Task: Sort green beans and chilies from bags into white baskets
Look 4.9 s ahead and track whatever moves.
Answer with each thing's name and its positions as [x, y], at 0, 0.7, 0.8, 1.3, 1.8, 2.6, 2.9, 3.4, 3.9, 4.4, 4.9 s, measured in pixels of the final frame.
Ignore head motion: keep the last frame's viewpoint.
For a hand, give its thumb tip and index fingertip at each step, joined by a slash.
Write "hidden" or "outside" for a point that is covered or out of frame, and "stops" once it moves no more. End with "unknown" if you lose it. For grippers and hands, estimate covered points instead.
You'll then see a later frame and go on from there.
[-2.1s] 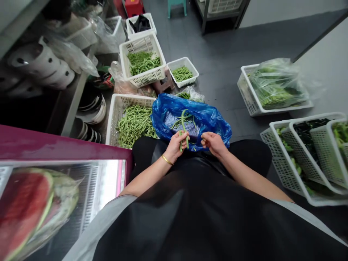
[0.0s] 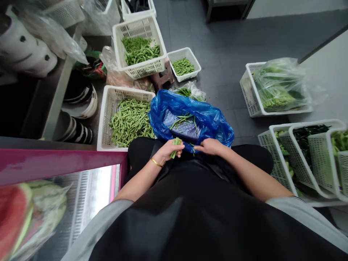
handful of green bean pieces: [176, 146] [179, 145] [180, 151] [170, 154] [180, 157] [177, 145] [174, 145] [182, 141] [183, 154] [174, 146] [165, 152]
long green bean: hidden hidden hidden hidden hidden [176, 123] [176, 123] [189, 128] [210, 132] [193, 163] [198, 148]
left hand: [187, 146]/[182, 145] [189, 139]/[186, 141] [190, 146]/[188, 147] [179, 143]/[177, 150] [192, 155]/[185, 158] [184, 140]/[184, 137] [183, 136]/[183, 140] [194, 135]/[192, 135] [197, 155]/[191, 157] [183, 138]/[181, 141] [178, 145]/[173, 150]
right hand: [193, 147]/[202, 151] [193, 149]/[194, 154] [203, 148]/[201, 152] [196, 152]/[197, 154] [197, 145]/[192, 140] [179, 119]/[181, 117] [181, 118]/[182, 118] [201, 156]/[201, 159] [203, 133]/[207, 133] [189, 160]/[191, 160] [194, 145]/[199, 145]

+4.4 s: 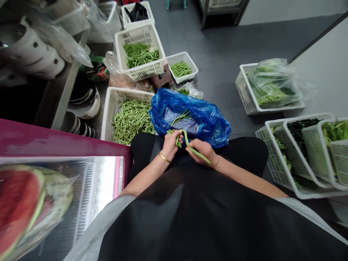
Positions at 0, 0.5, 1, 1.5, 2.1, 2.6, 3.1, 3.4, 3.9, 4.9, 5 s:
handful of green bean pieces: [176, 138] [167, 138] [181, 140] [185, 146] [130, 105] hidden hidden hidden hidden hidden hidden
handful of green bean pieces: hidden hidden hidden hidden hidden [182, 117] [188, 129] [187, 131] [184, 141] [187, 143] [186, 140]
long green bean: [194, 150] [197, 135] [194, 136] hidden hidden hidden hidden hidden hidden hidden hidden
left hand: [184, 130]/[182, 133] [179, 130]/[174, 137] [189, 130]/[185, 133] [194, 150]/[190, 147] [143, 107]/[135, 103] [177, 119]/[176, 120] [196, 131]/[195, 132] [193, 132]/[196, 133] [189, 129]/[186, 138] [192, 137]/[188, 144] [190, 133]/[187, 140]
right hand: [189, 147]/[192, 148] [194, 134]/[198, 136] [188, 142]/[193, 143] [195, 144]/[197, 144] [204, 153]/[203, 152] [181, 119]/[183, 123] [192, 149]/[196, 154] [194, 152]/[196, 153] [187, 145]/[184, 144] [189, 134]/[197, 144] [194, 131]/[199, 144]

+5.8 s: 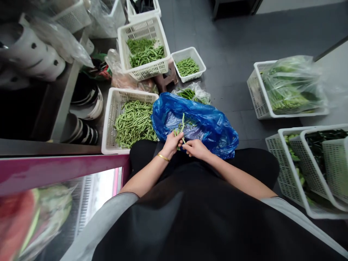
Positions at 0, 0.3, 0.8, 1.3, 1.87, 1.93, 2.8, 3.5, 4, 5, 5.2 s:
blue plastic bag: [194, 125] [194, 125] [194, 125] [194, 125] [194, 125] [194, 125] [192, 121] [201, 120] [200, 122] stops
handful of green bean pieces: [178, 138] [186, 149] [185, 160] [180, 154] [187, 161] [188, 164] [147, 108] [153, 111] [153, 105] [185, 133] [182, 140]
long green bean: [183, 128] [190, 138] [202, 142] [195, 168] [196, 163] [197, 165] hidden hidden hidden hidden hidden
long green bean: hidden hidden hidden hidden hidden hidden hidden [186, 118] [186, 118] [195, 129] [187, 130]
left hand: [185, 131]/[181, 135] [193, 142]/[190, 141] [194, 162]/[194, 159] [188, 141]/[185, 148] [198, 165]/[192, 163] [200, 167]/[195, 165] [154, 111]/[151, 112] [163, 113]/[158, 114] [157, 106]/[156, 99] [198, 128]/[195, 131] [197, 134]/[193, 133]
right hand: [183, 145]/[186, 152] [189, 161]/[193, 168] [202, 139]/[197, 136] [187, 169]/[188, 165] [197, 163]/[206, 166] [198, 163]/[206, 167] [215, 154]/[214, 157] [224, 161]/[220, 161] [193, 120]/[192, 118] [193, 125]/[198, 130] [196, 135]/[197, 141]

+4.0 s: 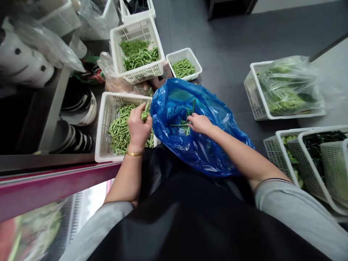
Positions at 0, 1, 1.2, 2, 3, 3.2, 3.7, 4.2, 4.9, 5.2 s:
handful of green bean pieces: [145, 114] [179, 142] [176, 150] [180, 169] [180, 170] [180, 169] [179, 159] [180, 170] [173, 171] [178, 176]
long green bean: [179, 125] [189, 138] [181, 140] [198, 155] [196, 166] [193, 167] [195, 162] [191, 170] [190, 176] [192, 177]
left hand: [148, 115]/[148, 107] [193, 138]/[190, 139] [191, 144]/[188, 142] [192, 169]/[195, 170] [196, 168]/[194, 168] [196, 168]/[193, 167] [183, 149]/[184, 153] [188, 157]/[191, 166] [182, 155]/[182, 167] [192, 162]/[190, 176]
right hand: [188, 126]/[187, 123] [187, 134]/[193, 138] [190, 145]/[192, 150] [207, 144]/[199, 139] [201, 162]/[198, 150] [201, 155]/[195, 149] [191, 166]/[192, 160] [196, 173]/[204, 178] [200, 182]/[203, 186] [196, 178]/[195, 165]

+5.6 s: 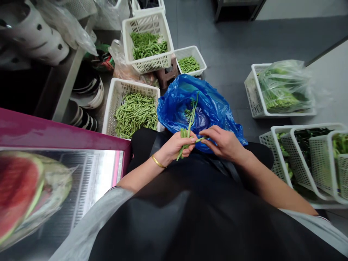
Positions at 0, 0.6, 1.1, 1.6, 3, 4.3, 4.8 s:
handful of green bean pieces: [184, 141] [173, 130] [174, 125] [190, 136] [182, 136] [198, 137] [171, 117]
long green bean: [195, 108] [195, 108] [195, 109] [198, 129] [199, 160] hidden hidden
left hand: [199, 140]/[194, 140] [183, 126]/[183, 123] [187, 118]/[185, 122] [201, 125]/[201, 129] [188, 124]/[186, 133] [209, 144]/[200, 139] [183, 112]/[178, 117]
right hand: [202, 141]/[200, 140] [206, 136]/[209, 141] [196, 122]/[198, 124] [209, 146]/[206, 150] [201, 155]/[202, 150] [205, 127]/[210, 141] [189, 119]/[192, 119]

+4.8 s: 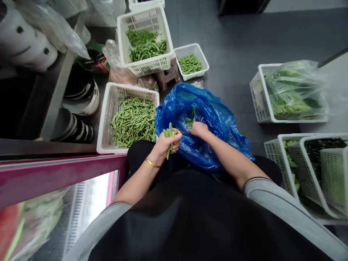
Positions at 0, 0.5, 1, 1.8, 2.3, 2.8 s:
handful of green bean pieces: [170, 138] [186, 144] [191, 163] [195, 188] [114, 109] hidden
long green bean: [194, 117] [196, 134] [204, 163] hidden hidden hidden
left hand: [184, 134]/[178, 136] [200, 138]/[195, 140] [200, 159]/[198, 161] [201, 207]/[198, 188] [119, 97]/[104, 94] [171, 124]/[155, 112]
right hand: [190, 129]/[193, 128] [199, 158]/[202, 161] [207, 175]/[207, 171] [210, 204]/[221, 206] [203, 179]/[205, 184] [232, 151]/[237, 144]

